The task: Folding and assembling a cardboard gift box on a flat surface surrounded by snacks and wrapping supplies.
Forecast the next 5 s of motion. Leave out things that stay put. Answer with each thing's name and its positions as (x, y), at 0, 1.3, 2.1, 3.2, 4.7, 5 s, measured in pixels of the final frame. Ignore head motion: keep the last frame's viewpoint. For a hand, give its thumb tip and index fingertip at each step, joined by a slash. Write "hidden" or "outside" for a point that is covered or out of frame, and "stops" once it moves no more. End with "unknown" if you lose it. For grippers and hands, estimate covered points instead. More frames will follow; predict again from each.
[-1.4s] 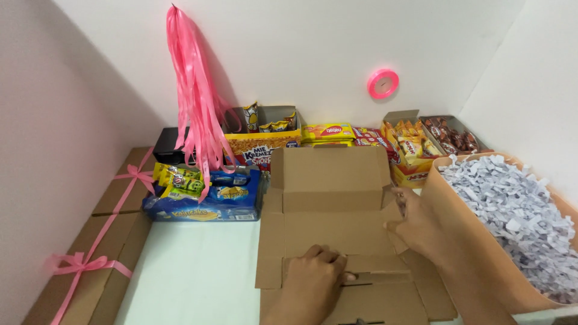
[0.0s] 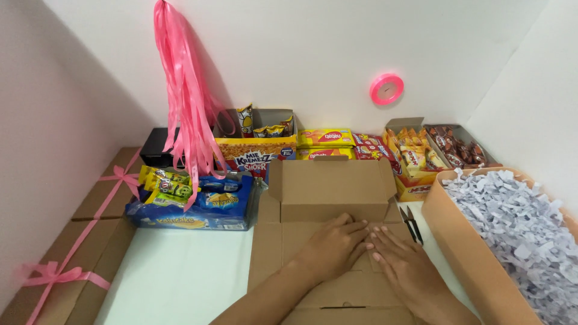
left hand: (371, 243)/(369, 236) (365, 239)/(368, 236) (360, 237)/(367, 233) (354, 236)/(367, 228) stops
right hand: (378, 255)/(371, 234) (367, 293)/(373, 260) (367, 255)/(364, 231) (363, 250)/(362, 229) (370, 254)/(362, 229) (380, 278)/(372, 254)

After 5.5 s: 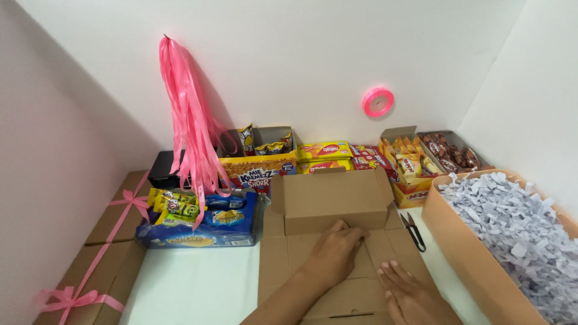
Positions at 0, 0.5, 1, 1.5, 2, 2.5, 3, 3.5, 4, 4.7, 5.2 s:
brown cardboard box being folded: (336, 235) (334, 233) (336, 233) (337, 233) (336, 233) (335, 232) (336, 232) (337, 233) (349, 238) stops
left hand: (355, 241)/(366, 236) (347, 248)/(364, 236) (347, 251)/(362, 238) (346, 251)/(363, 234) (347, 249)/(359, 234) (352, 240)/(362, 229) (345, 256)/(361, 231) (355, 245)/(358, 237) (302, 258)/(301, 258) (297, 252)/(292, 211) (292, 260)/(296, 244)
right hand: (389, 293)/(380, 270) (386, 282)/(377, 256) (374, 256)/(366, 236) (385, 269)/(378, 250) (390, 293)/(382, 268) (384, 292)/(379, 269) (375, 266)/(369, 242) (372, 260)/(365, 241) (383, 261)/(382, 232) (372, 260)/(359, 234) (365, 265)/(356, 231)

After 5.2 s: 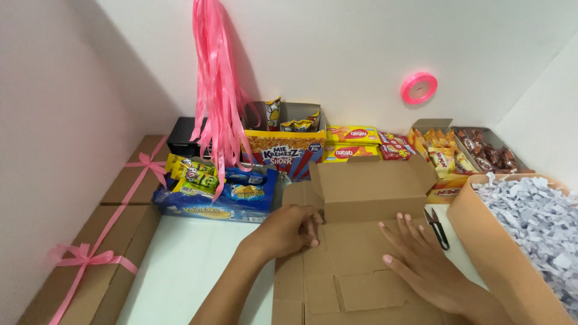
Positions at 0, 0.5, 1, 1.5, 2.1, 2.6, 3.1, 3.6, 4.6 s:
left hand: (315, 245)/(320, 230) (312, 240)/(312, 209) (310, 237)/(314, 210) (315, 237)/(312, 207) (327, 220)/(324, 209) (334, 271)/(323, 228) (336, 273)/(323, 228) (334, 274)/(320, 225) (334, 273)/(315, 225)
right hand: (388, 258)/(381, 223) (356, 286)/(360, 254) (313, 296)/(314, 282) (318, 248)/(316, 247) (338, 239)/(336, 213) (338, 245)/(335, 241) (349, 259)/(333, 243) (344, 267)/(327, 263) (332, 246)/(313, 236)

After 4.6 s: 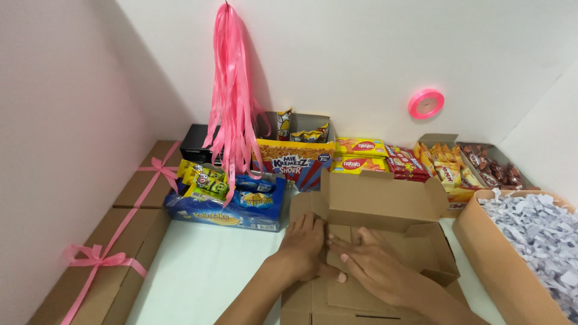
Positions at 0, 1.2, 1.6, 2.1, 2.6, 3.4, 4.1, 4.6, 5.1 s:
left hand: (343, 283)/(324, 234) (343, 287)/(324, 213) (342, 288)/(322, 213) (343, 289)/(325, 216) (343, 289)/(324, 215) (341, 284)/(324, 215) (342, 285)/(325, 212) (343, 285)/(328, 215) (344, 246)/(330, 204)
right hand: (342, 255)/(323, 245) (344, 255)/(329, 237) (335, 241)/(324, 227) (362, 252)/(346, 234) (362, 261)/(344, 247) (335, 257)/(323, 238) (353, 277)/(339, 255) (352, 245)/(342, 226) (387, 317)/(403, 266)

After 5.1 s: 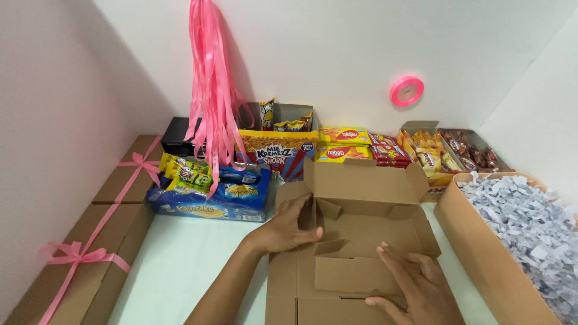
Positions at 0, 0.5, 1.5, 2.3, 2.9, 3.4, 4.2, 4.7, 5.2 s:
brown cardboard box being folded: (368, 226) (372, 225) (384, 226) (376, 192) (362, 192) (365, 197) stops
left hand: (324, 231)/(312, 193) (322, 196)/(315, 212) (329, 210)/(333, 199) (328, 174)/(327, 167) (315, 178)/(323, 173) (318, 184)/(325, 179) (321, 182)/(327, 180) (320, 183)/(319, 171) (321, 180)/(313, 166)
right hand: (369, 299)/(383, 249) (363, 292)/(384, 271) (363, 290)/(373, 255) (352, 234)/(347, 213) (348, 239)/(343, 218) (357, 253)/(342, 229) (320, 247)/(326, 238) (385, 223)/(408, 244) (393, 230)/(418, 237)

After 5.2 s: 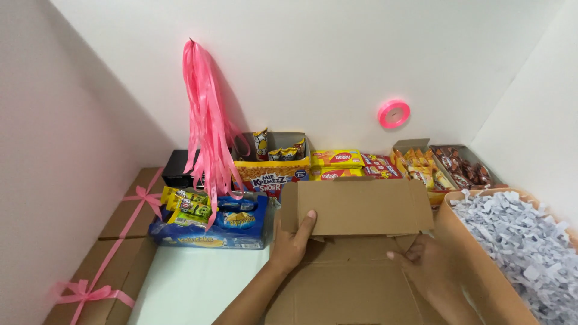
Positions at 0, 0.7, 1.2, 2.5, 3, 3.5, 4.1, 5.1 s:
left hand: (312, 212)/(306, 196) (313, 216)/(314, 205) (317, 216)/(314, 202) (319, 217)/(318, 204) (321, 215)/(320, 203) (316, 210)/(318, 202) (306, 229)/(304, 215) (296, 204)/(291, 189)
right hand: (390, 254)/(415, 261) (301, 272)/(302, 260) (314, 262)/(323, 258) (330, 282)/(318, 283) (354, 287)/(344, 288) (422, 249)/(421, 216) (382, 233)/(400, 242) (387, 178)/(386, 202)

